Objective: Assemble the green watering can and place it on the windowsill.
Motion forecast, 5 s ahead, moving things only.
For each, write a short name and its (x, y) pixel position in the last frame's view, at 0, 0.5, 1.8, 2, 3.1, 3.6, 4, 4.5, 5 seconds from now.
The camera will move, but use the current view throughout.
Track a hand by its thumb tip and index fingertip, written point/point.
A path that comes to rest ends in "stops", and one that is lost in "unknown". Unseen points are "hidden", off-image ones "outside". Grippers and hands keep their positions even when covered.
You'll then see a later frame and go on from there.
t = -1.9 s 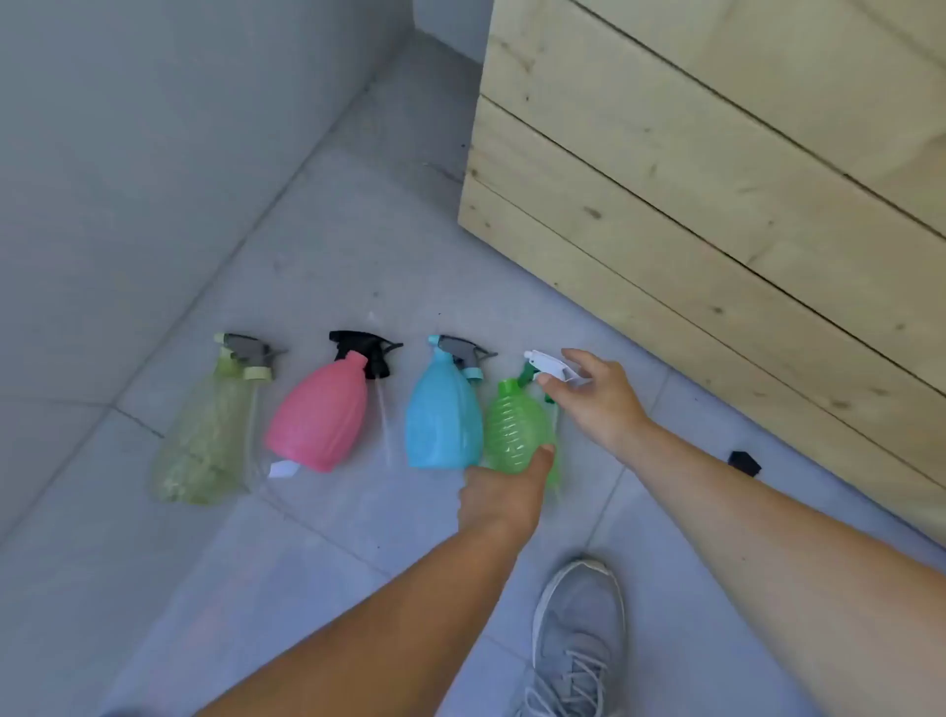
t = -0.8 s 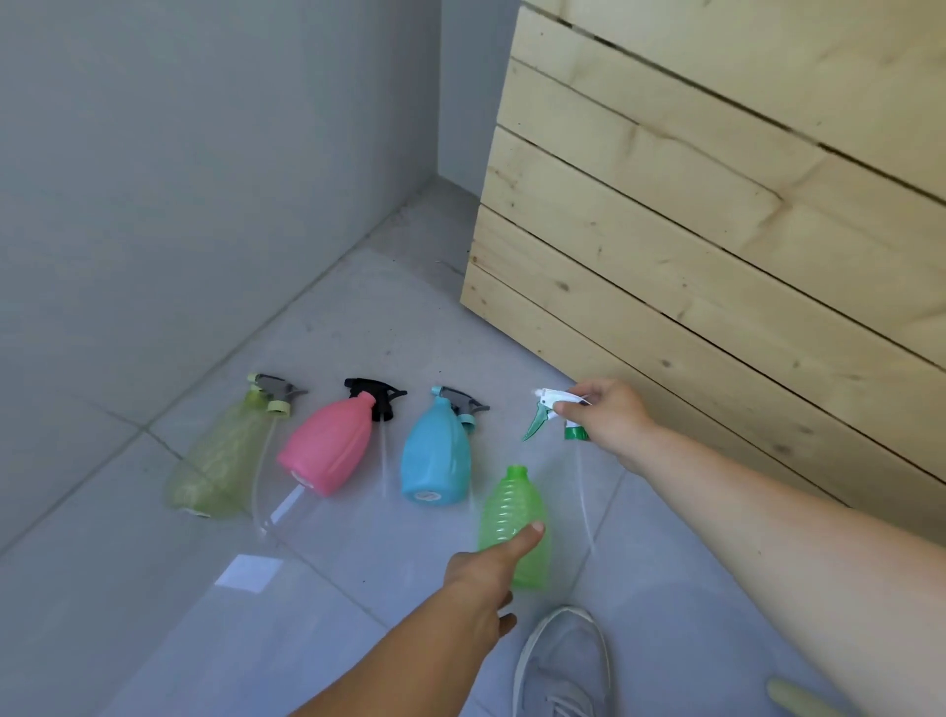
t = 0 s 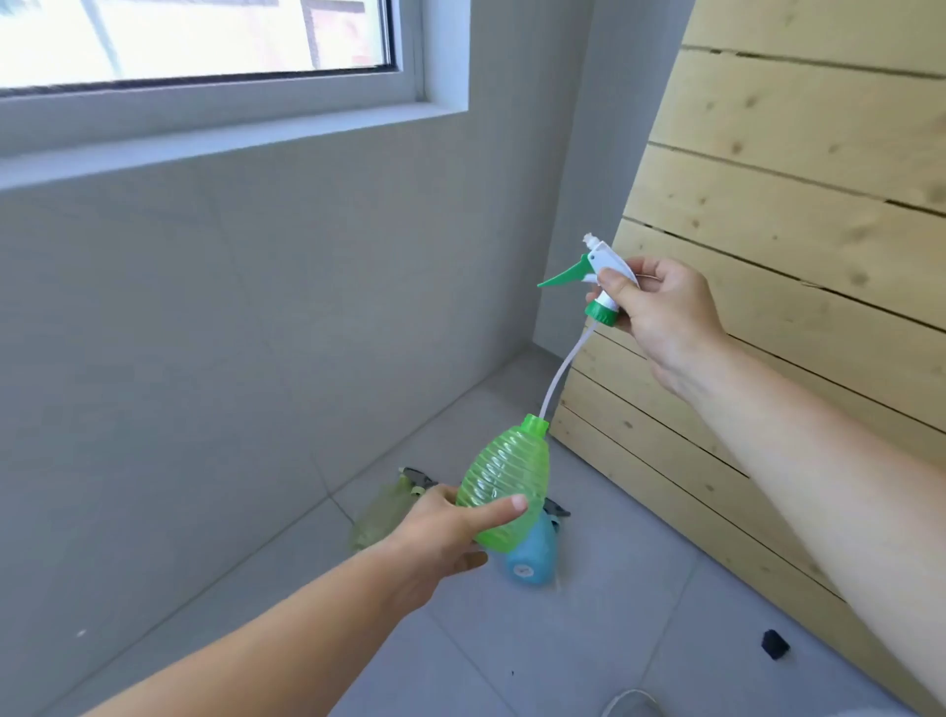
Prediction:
green ribbed bottle: (506, 479) (426, 398) (405, 391) (407, 389) (434, 391) (400, 238) (384, 63) (360, 66) (358, 63)
white and green spray head: (605, 271) (505, 263) (497, 259) (497, 258) (477, 246) (383, 73) outside outside outside
left hand: (533, 512)/(500, 509) (428, 429)/(409, 406) (419, 416)/(386, 386) (427, 417)/(386, 387) (429, 393)/(428, 374) (392, 238)/(383, 229) (389, 54)/(378, 66) (367, 52)/(345, 75) (353, 48)/(317, 71)
right hand: (604, 274)/(608, 271) (490, 286)/(494, 287) (461, 308)/(466, 295) (462, 310)/(459, 286) (466, 297)/(475, 298) (406, 200)/(389, 189) (391, 36)/(403, 50) (370, 43)/(383, 41) (386, 48)/(398, 39)

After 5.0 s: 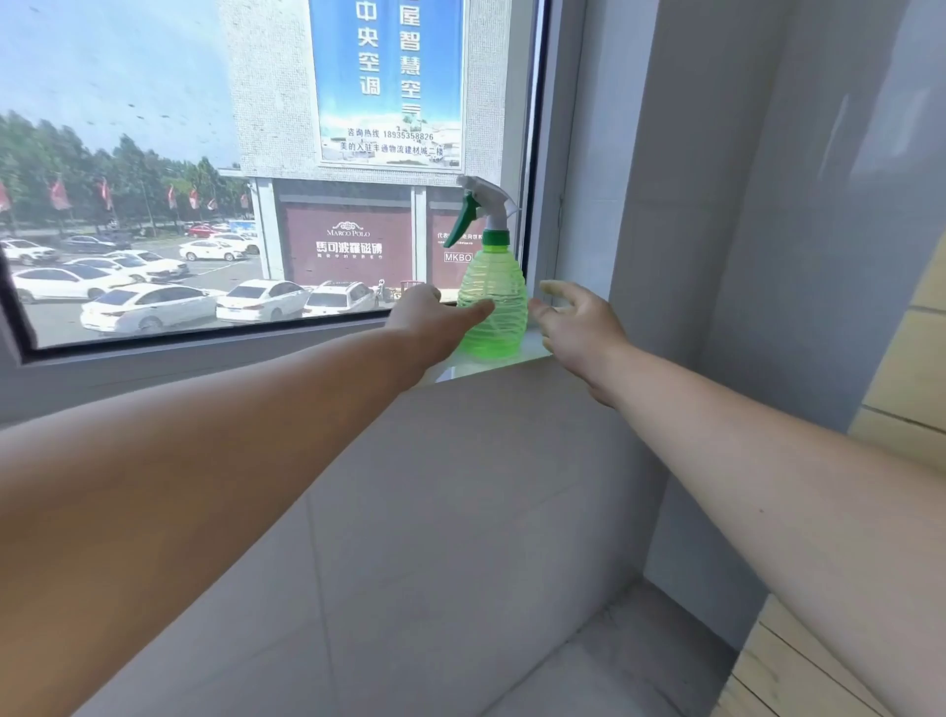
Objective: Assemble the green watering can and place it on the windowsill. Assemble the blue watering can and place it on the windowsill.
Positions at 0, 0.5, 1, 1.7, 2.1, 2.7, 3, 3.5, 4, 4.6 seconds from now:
grey and blue spray head: outside outside outside outside outside (777, 641) (707, 696) outside outside outside
left hand: (493, 295)/(449, 308) (600, 562)/(574, 531) outside outside outside outside outside outside outside outside
right hand: (529, 295)/(538, 283) (655, 549)/(650, 550) outside outside outside (803, 658)/(800, 662) outside outside outside outside

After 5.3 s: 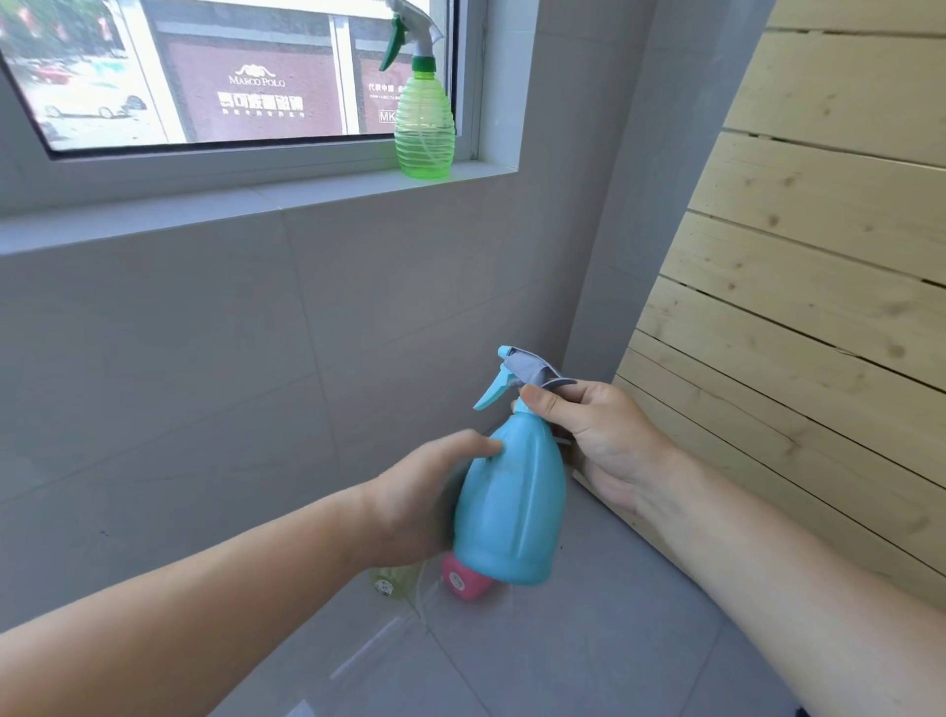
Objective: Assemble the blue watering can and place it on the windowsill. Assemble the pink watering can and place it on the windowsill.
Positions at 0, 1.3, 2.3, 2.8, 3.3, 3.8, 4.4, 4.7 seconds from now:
blue bottle: (511, 498) (466, 411) (336, 145) (340, 139) (344, 139) (336, 137) stops
grey and blue spray head: (525, 371) (443, 276) outside outside outside stops
left hand: (508, 456)/(533, 477) (463, 360)/(463, 362) (327, 102)/(291, 67) (332, 104)/(299, 96) (336, 100)/(296, 90) (342, 107)/(294, 108) (499, 490)/(470, 484) (507, 536)/(475, 515)
right hand: (519, 391)/(513, 404) (496, 383)/(489, 367) (328, 129)/(342, 79) (338, 132)/(354, 85) (347, 157)/(378, 98) (400, 191)/(414, 161) (522, 470)/(526, 476) (514, 513)/(523, 513)

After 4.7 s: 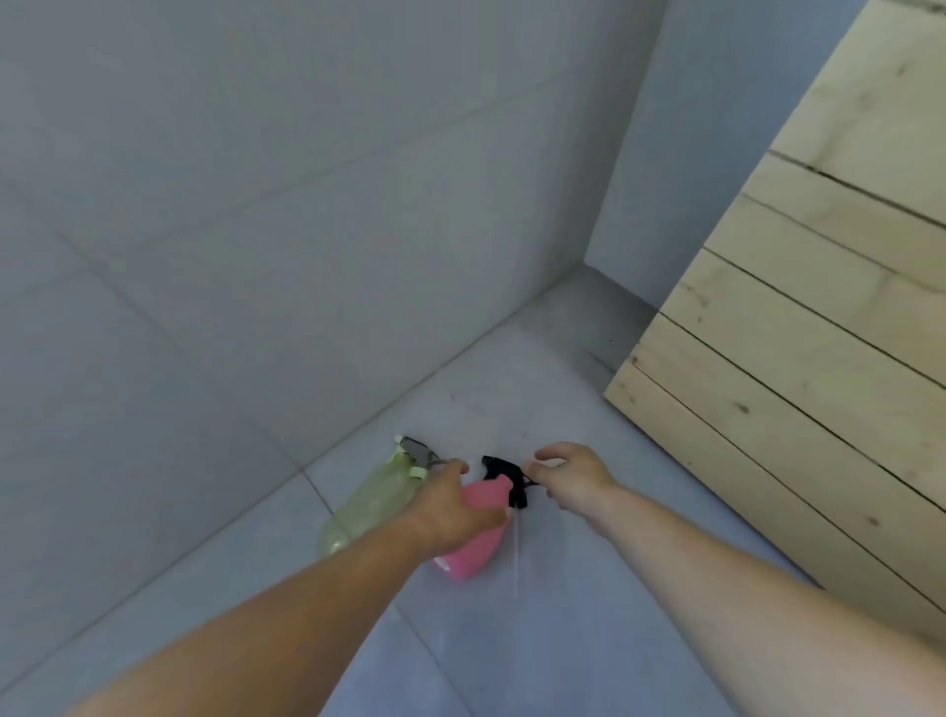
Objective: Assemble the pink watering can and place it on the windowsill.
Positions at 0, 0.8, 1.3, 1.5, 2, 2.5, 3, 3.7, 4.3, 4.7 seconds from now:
pink bottle: (476, 529) (472, 546) (475, 526) (462, 545) outside hidden (313, 692) (399, 671) outside outside
black spray head: (507, 476) (506, 475) (593, 258) (652, 135) (619, 61) hidden hidden hidden hidden hidden
left hand: (510, 512)/(464, 469) (484, 529)/(450, 521) (506, 540)/(471, 483) (504, 596)/(461, 485) unknown
right hand: (521, 467)/(535, 461) (499, 486)/(512, 490) (589, 271)/(597, 277) (646, 163)/(653, 173) (600, 159)/(569, 179) unknown

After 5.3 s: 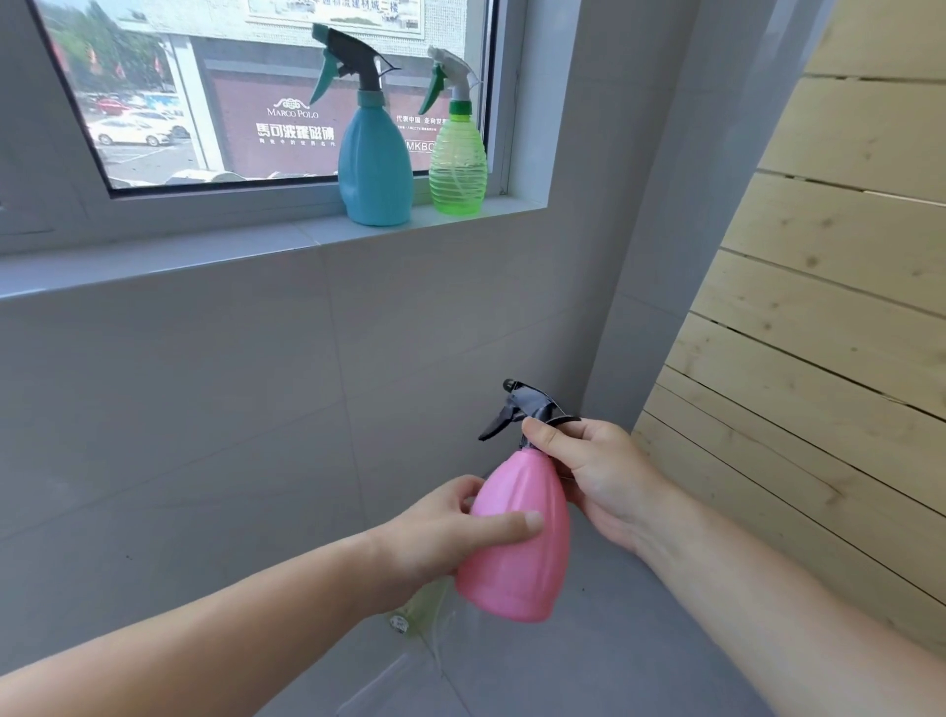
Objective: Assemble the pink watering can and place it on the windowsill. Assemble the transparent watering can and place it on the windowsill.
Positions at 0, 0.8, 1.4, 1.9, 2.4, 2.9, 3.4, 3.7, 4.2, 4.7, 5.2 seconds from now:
pink bottle: (516, 535) (505, 524) (501, 517) (430, 409) (265, 185) (270, 176) stops
black spray head: (526, 407) (519, 393) (513, 379) (401, 275) (223, 22) (228, 47) stops
left hand: (542, 527)/(518, 498) (539, 516)/(502, 482) (537, 504)/(507, 470) (425, 385)/(425, 370) (256, 183)/(237, 147) (261, 162)/(239, 150) (254, 164)/(190, 149) (337, 281)/(329, 287) (425, 542)/(398, 536) (435, 586)/(408, 583) (424, 591)/(399, 595)
right hand: (517, 422)/(523, 444) (525, 416)/(514, 429) (524, 405)/(509, 411) (450, 412)/(447, 370) (276, 180)/(288, 129) (269, 174)/(292, 131) (310, 190)/(341, 162) (407, 317)/(411, 315) (477, 526)/(481, 531) (451, 538)/(470, 538) (441, 554)/(456, 561)

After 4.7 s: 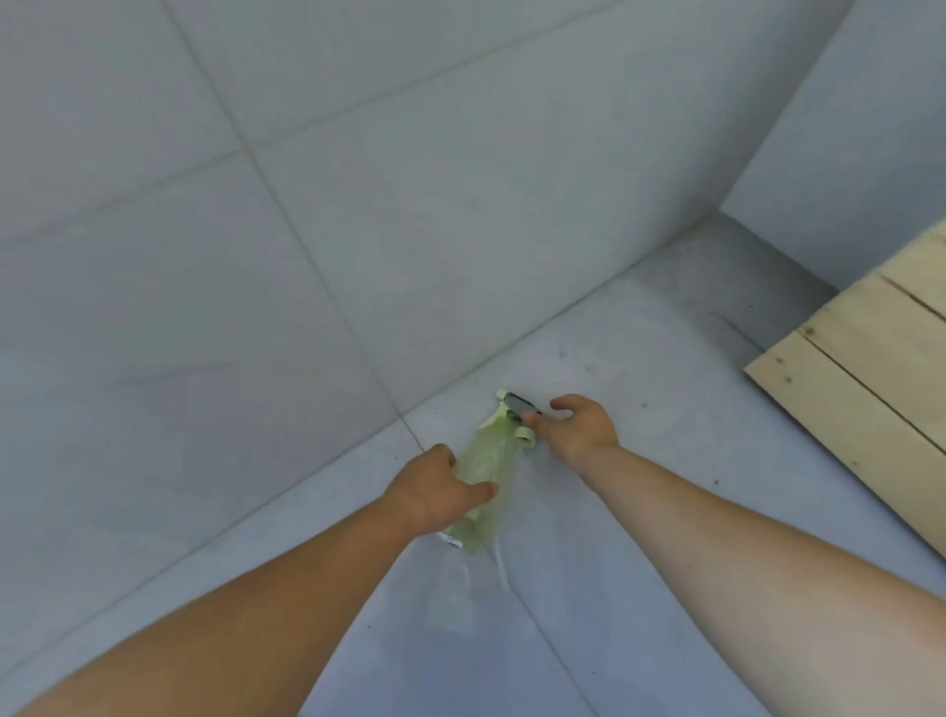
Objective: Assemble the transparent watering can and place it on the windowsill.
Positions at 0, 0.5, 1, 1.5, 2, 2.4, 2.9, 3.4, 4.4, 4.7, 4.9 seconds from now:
transparent yellowish bottle: (482, 480) (467, 494) (510, 476) (592, 577) hidden hidden hidden hidden hidden hidden hidden
grey and pale green spray head: (520, 412) (518, 411) (662, 299) hidden hidden hidden hidden hidden hidden hidden hidden
left hand: (497, 484)/(457, 467) (480, 490)/(444, 482) (516, 504)/(498, 460) outside/(555, 480) unknown
right hand: (521, 410)/(548, 405) (504, 428)/(526, 437) (642, 305)/(659, 308) unknown

